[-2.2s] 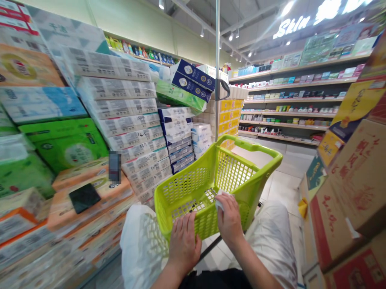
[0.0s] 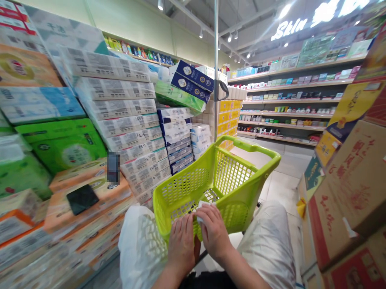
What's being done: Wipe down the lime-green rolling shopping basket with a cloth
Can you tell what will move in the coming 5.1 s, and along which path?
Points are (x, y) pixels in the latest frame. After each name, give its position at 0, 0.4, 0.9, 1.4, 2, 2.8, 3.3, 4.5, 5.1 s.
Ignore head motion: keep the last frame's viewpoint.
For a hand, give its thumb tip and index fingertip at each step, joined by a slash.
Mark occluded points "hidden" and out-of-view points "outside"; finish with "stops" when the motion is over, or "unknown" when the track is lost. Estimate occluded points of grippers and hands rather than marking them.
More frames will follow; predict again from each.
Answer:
lime-green rolling shopping basket: (211, 189) (212, 190) (212, 189) (211, 189) (207, 191) (206, 191) (209, 196) (212, 199) (212, 199)
white wiping cloth: (201, 211) (224, 199) (216, 203) (203, 210) (238, 181) (223, 191) (227, 193) (267, 191) (255, 192)
left hand: (194, 235)/(194, 215) (193, 234)/(195, 214) (192, 234)/(194, 214) (192, 234)/(194, 214) (177, 224)/(182, 210) (200, 218)/(203, 200) (200, 223)/(203, 206) (199, 226)/(204, 208) (199, 227)/(204, 208)
right hand: (205, 221)/(194, 214) (225, 204)/(218, 196) (219, 208)/(210, 201) (207, 218)/(196, 210) (239, 185)/(233, 180) (225, 192)/(218, 186) (228, 197)/(221, 190) (268, 190)/(261, 183) (258, 194)/(251, 185)

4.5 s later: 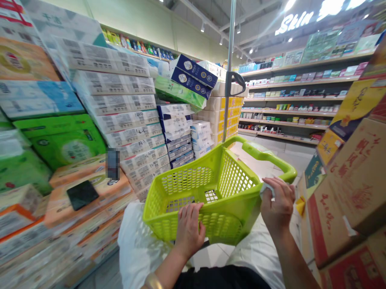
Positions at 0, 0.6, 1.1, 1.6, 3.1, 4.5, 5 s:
white wiping cloth: (267, 189) (255, 190) (216, 201) (248, 191) (232, 195) (265, 191) (222, 199)
right hand: (268, 188)/(261, 181) (257, 192)/(251, 183) (219, 211)/(208, 203) (248, 197)/(242, 188) (241, 200)/(233, 192) (268, 191)/(262, 183) (226, 209)/(215, 203)

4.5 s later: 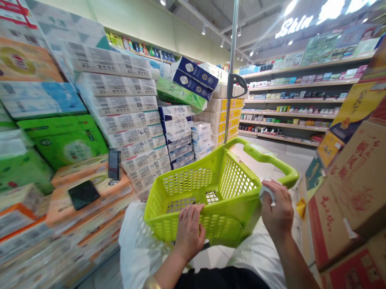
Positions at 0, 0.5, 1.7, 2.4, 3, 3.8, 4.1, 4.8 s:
lime-green rolling shopping basket: (213, 198) (212, 198) (212, 195) (213, 195) (219, 194) (211, 185) (209, 180) (205, 178)
white wiping cloth: (267, 192) (223, 200) (279, 181) (267, 193) (284, 188) (232, 209) (227, 204) (229, 201)
left hand: (198, 225)/(204, 206) (199, 225)/(204, 206) (196, 217)/(200, 201) (185, 206)/(188, 187) (193, 209)/(198, 189) (209, 199)/(212, 181) (219, 207)/(224, 188) (220, 217)/(222, 187)
right hand: (269, 192)/(263, 184) (227, 210)/(216, 204) (279, 178)/(274, 174) (267, 194)/(262, 189) (284, 187)/(278, 181) (234, 217)/(224, 210) (231, 209)/(222, 201) (234, 202)/(228, 192)

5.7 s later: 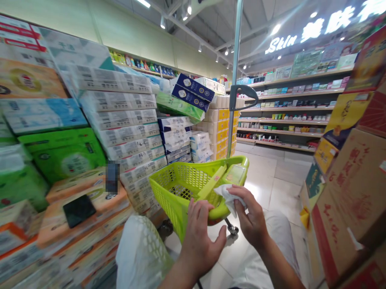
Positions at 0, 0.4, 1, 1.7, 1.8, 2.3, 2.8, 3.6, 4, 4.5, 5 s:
lime-green rolling shopping basket: (198, 193) (197, 192) (198, 193) (202, 193) (202, 192) (203, 193) (206, 193) (205, 189) stops
white wiping cloth: (228, 195) (237, 177) (229, 176) (225, 179) (219, 182) (222, 183) (196, 193) (225, 184) (222, 186) (239, 184) (255, 180)
left hand: (220, 225)/(216, 212) (215, 226)/(210, 219) (184, 221)/(188, 225) (168, 204)/(174, 217) (173, 199)/(175, 208) (187, 191)/(188, 192) (199, 204)/(197, 194) (202, 204)/(196, 185) stops
right hand: (237, 200)/(229, 192) (243, 179)/(237, 175) (233, 175)/(226, 171) (231, 176)/(224, 173) (223, 179)/(216, 176) (228, 184)/(221, 178) (199, 195)/(195, 194) (229, 190)/(224, 184) (227, 191)/(222, 183) (243, 187)/(239, 181) (254, 177)/(250, 174)

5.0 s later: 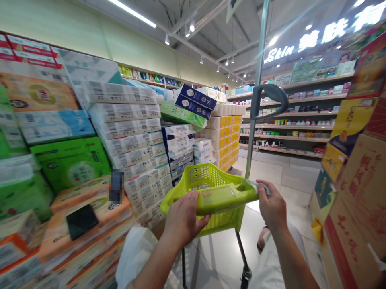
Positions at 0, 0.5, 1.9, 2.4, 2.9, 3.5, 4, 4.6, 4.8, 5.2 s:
white wiping cloth: (262, 189) (221, 196) (213, 186) (209, 199) (231, 195) (237, 194) (239, 195) (236, 200) (219, 204) (232, 199)
right hand: (260, 186)/(256, 182) (224, 202)/(218, 195) (216, 181)/(213, 187) (214, 203)/(207, 201) (235, 199)/(229, 194) (241, 199)/(235, 194) (243, 201)/(237, 195) (239, 206)/(234, 203) (225, 214)/(218, 212) (238, 207)/(232, 202)

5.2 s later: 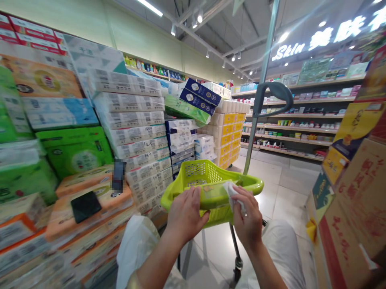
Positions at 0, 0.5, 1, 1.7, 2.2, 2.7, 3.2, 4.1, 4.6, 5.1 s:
lime-green rolling shopping basket: (207, 193) (207, 193) (207, 193) (208, 196) (210, 198) (212, 198) (214, 198) (204, 196) stops
white wiping cloth: (232, 193) (217, 190) (218, 187) (246, 194) (249, 203) (247, 207) (234, 205) (207, 176) (211, 156) (214, 157)
left hand: (206, 210)/(202, 192) (205, 210)/(202, 191) (205, 210)/(201, 191) (203, 210)/(194, 191) (184, 195)/(186, 188) (177, 177)/(182, 173) (210, 198)/(214, 181) (197, 197)/(201, 172) (199, 203)/(206, 175) (197, 203)/(206, 177)
right hand: (238, 202)/(232, 196) (222, 196)/(214, 191) (222, 192)/(216, 189) (253, 197)/(247, 195) (258, 208)/(251, 206) (260, 210)/(252, 207) (241, 199)/(237, 196) (216, 177)/(210, 169) (216, 152)/(214, 155) (216, 150)/(214, 144)

